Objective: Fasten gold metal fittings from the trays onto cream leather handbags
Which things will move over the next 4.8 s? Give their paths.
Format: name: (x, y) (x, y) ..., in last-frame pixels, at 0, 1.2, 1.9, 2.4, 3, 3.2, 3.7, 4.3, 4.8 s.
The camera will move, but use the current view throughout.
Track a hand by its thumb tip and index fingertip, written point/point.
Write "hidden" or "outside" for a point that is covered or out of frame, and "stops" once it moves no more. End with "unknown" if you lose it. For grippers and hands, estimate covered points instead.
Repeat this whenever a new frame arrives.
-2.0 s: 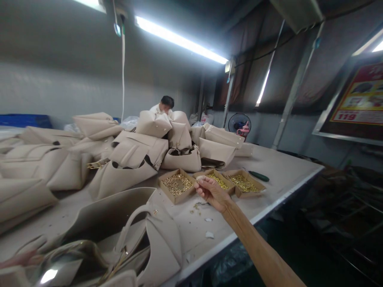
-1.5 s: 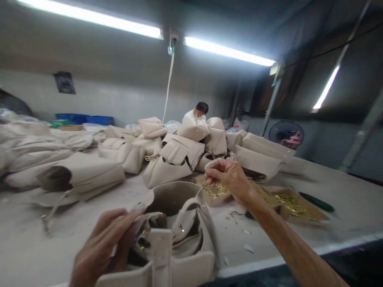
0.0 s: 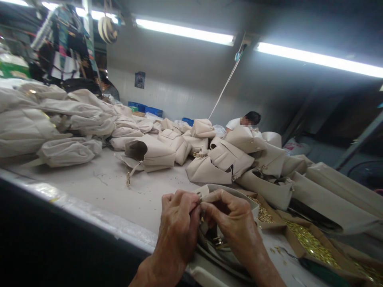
cream leather handbag: (224, 235) (230, 248) (228, 245) (230, 250) (233, 239) (234, 238) (232, 243) (230, 244) (228, 240)
small gold metal fitting: (199, 198) hidden (206, 207) (195, 211) hidden hidden hidden hidden hidden
left hand: (196, 203)/(200, 205) (188, 211)/(193, 198) (187, 216)/(197, 193) (184, 197)/(189, 192) (188, 212)/(188, 192) (188, 208)/(189, 195) (192, 204)/(194, 201) (187, 205)/(190, 204) (189, 206)/(192, 203)
right hand: (201, 201)/(202, 208) (199, 221)/(199, 225) (208, 206)/(204, 210) (195, 213)/(196, 215) (197, 208)/(196, 210) (198, 205)/(197, 208) (202, 210)/(203, 213) (191, 218)/(189, 224) (190, 218)/(190, 223)

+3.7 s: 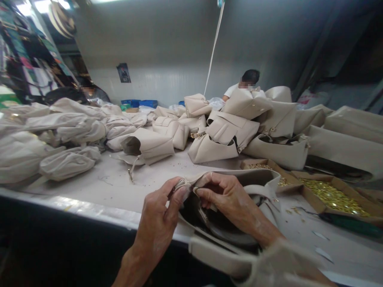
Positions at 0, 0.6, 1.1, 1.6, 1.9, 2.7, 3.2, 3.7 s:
cream leather handbag: (233, 219) (232, 220) (231, 216) (231, 218) (231, 223) (214, 241) (208, 240) (202, 251)
left hand: (185, 188)/(188, 184) (180, 190)/(186, 188) (182, 191)/(188, 186) (184, 192)/(188, 187) (186, 193)/(189, 188) (183, 172)/(190, 164) (176, 151)/(182, 150) (186, 197)/(184, 208)
right hand: (196, 192)/(198, 195) (188, 202)/(187, 208) (188, 202)/(188, 207) (188, 201)/(196, 203) (188, 199)/(195, 200) (220, 177)/(232, 173) (218, 198)/(210, 183) (206, 223)/(198, 199)

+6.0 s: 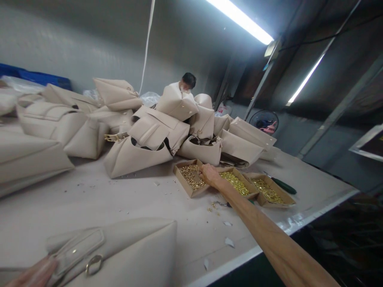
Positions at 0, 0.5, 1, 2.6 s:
small gold metal fitting: hidden hidden (141, 197) outside

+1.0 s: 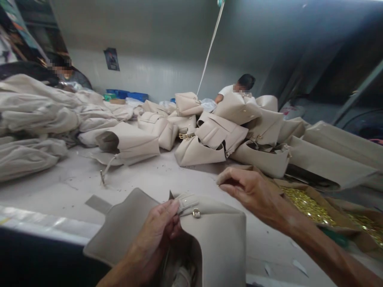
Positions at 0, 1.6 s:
cream leather handbag: (197, 243) outside
small gold metal fitting: (218, 184) (194, 227)
right hand: (222, 185)/(221, 188) (199, 228)/(199, 237)

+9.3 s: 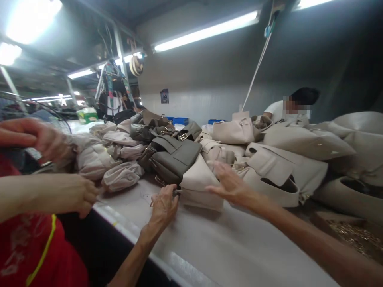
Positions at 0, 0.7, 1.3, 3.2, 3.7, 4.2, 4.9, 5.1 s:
cream leather handbag: (200, 186) (201, 180) (223, 198) (258, 252) (236, 221) (243, 264) (255, 267) (255, 262)
left hand: (175, 196)/(179, 189) (183, 174)/(187, 179) (184, 176)/(188, 176) (218, 229)/(229, 238) (261, 190)/(267, 192) (240, 185)/(246, 188) (254, 276)/(242, 267) (224, 225)/(217, 231)
right hand: (203, 194)/(205, 171) (201, 190)/(200, 179) (246, 195)/(235, 192) unknown

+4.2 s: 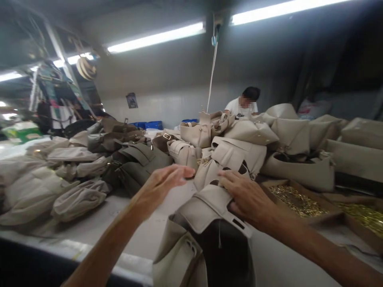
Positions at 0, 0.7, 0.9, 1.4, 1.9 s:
cream leather handbag: (206, 239) (215, 238) (214, 234) (223, 239) (226, 248)
left hand: (189, 174)/(198, 176) (209, 244)/(204, 242) (183, 212)/(182, 220) (171, 238)/(178, 236) (161, 237)/(172, 210)
right hand: (232, 196)/(223, 191) (223, 186)/(224, 185) (242, 184)/(239, 184) (220, 188)/(226, 179) (220, 164)/(233, 173)

